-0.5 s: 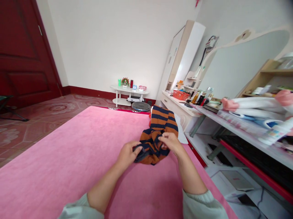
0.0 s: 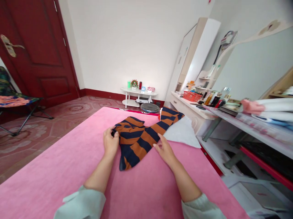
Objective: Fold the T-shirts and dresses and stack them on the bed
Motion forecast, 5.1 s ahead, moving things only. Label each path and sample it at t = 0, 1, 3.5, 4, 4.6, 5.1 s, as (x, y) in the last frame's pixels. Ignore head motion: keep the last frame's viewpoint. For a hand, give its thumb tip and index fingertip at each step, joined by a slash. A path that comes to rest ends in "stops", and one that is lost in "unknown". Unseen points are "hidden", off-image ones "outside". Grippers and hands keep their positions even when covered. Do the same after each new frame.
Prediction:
orange and navy striped shirt: (142, 139) (142, 141) (103, 176) (88, 166) (119, 138) (122, 108)
left hand: (117, 133)/(116, 128) (162, 188)/(163, 188) unknown
right hand: (155, 143)/(157, 133) (163, 146)/(158, 145) (150, 154)/(147, 152) (167, 132)/(171, 131) (166, 138)/(169, 135) (167, 138)/(170, 137)

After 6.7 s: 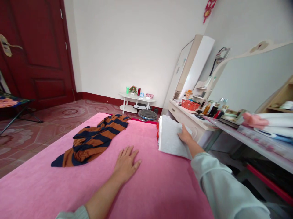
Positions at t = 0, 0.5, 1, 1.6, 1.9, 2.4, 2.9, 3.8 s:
light grey shirt: (174, 137) (174, 137) (174, 137) (174, 137) (174, 137) (166, 137) (140, 154) (129, 176)
left hand: (140, 160)/(138, 151) (140, 160)/(138, 151) (139, 160)/(138, 151) (137, 159)/(137, 152) (137, 158)/(137, 152) (126, 145)/(129, 140) (133, 152)/(133, 150) (124, 155)/(127, 146)

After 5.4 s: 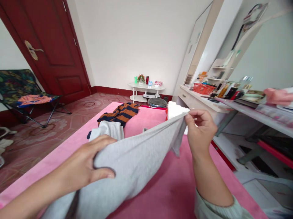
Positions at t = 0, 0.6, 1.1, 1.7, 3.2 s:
light grey shirt: (126, 164) (132, 180) (115, 144) (103, 118) (103, 118)
white T-shirt with teal lettering: (176, 111) (176, 111) (176, 111) (176, 111) (151, 117)
left hand: (110, 170)/(117, 147) (126, 201)/(131, 190) unknown
right hand: (186, 115)/(187, 115) (182, 116)/(182, 116) (180, 118)/(179, 118) (177, 131)/(175, 129) (150, 137)/(148, 134)

